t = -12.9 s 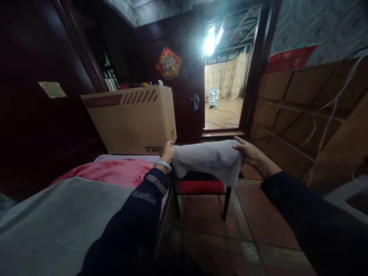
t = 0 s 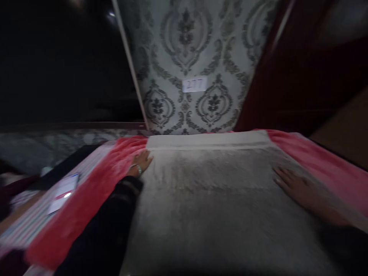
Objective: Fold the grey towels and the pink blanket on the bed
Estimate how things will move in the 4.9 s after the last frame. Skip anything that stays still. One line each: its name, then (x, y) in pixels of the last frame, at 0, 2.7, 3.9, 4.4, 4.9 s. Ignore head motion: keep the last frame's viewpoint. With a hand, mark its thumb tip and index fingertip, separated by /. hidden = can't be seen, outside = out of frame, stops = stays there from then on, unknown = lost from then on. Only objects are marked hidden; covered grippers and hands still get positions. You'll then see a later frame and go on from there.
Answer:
large grey plush towel: (219, 195) (240, 213) (231, 200) (222, 190) (219, 193)
left hand: (151, 158)/(149, 153) (105, 242)/(106, 251) (164, 186)/(161, 172) (153, 163)/(153, 156) (161, 162)/(158, 157)

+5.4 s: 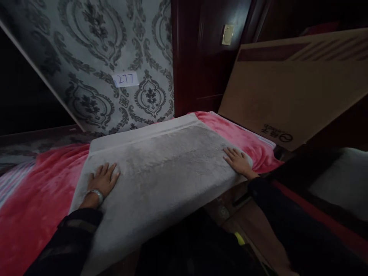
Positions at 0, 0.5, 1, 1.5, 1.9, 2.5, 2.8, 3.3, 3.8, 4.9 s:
large grey plush towel: (161, 172) (158, 171) (157, 168) (159, 168) (158, 168) (165, 168) (172, 169) (179, 170) (175, 171) (177, 165)
left hand: (116, 172)/(114, 164) (114, 173)/(113, 165) (112, 175)/(111, 168) (111, 179)/(110, 168) (113, 175)/(110, 168) (94, 193)/(90, 182) (114, 206)/(113, 190) (89, 239)/(82, 225) (83, 242)/(74, 230) (133, 195)/(129, 183)
right hand: (225, 158)/(223, 151) (200, 142)/(200, 136) (199, 130)/(199, 127) (195, 127)/(195, 124) (199, 137)/(197, 133) (234, 154)/(234, 148) (213, 168)/(209, 159) unknown

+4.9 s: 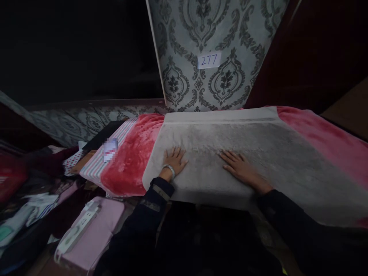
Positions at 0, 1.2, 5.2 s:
large grey plush towel: (233, 153) (219, 150) (230, 155)
left hand: (187, 161)/(184, 151) (189, 157)/(186, 148) (183, 174)/(180, 163)
right hand: (223, 165)/(218, 155) (262, 160)/(261, 152) unknown

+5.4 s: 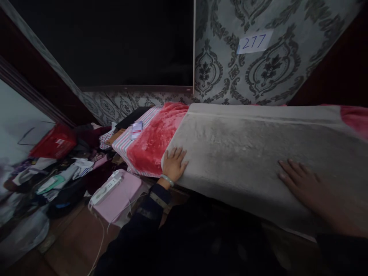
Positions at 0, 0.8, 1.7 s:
large grey plush towel: (259, 152) (260, 152) (239, 146)
left hand: (187, 162)/(187, 151) (227, 171)/(229, 159) (217, 163)/(218, 152)

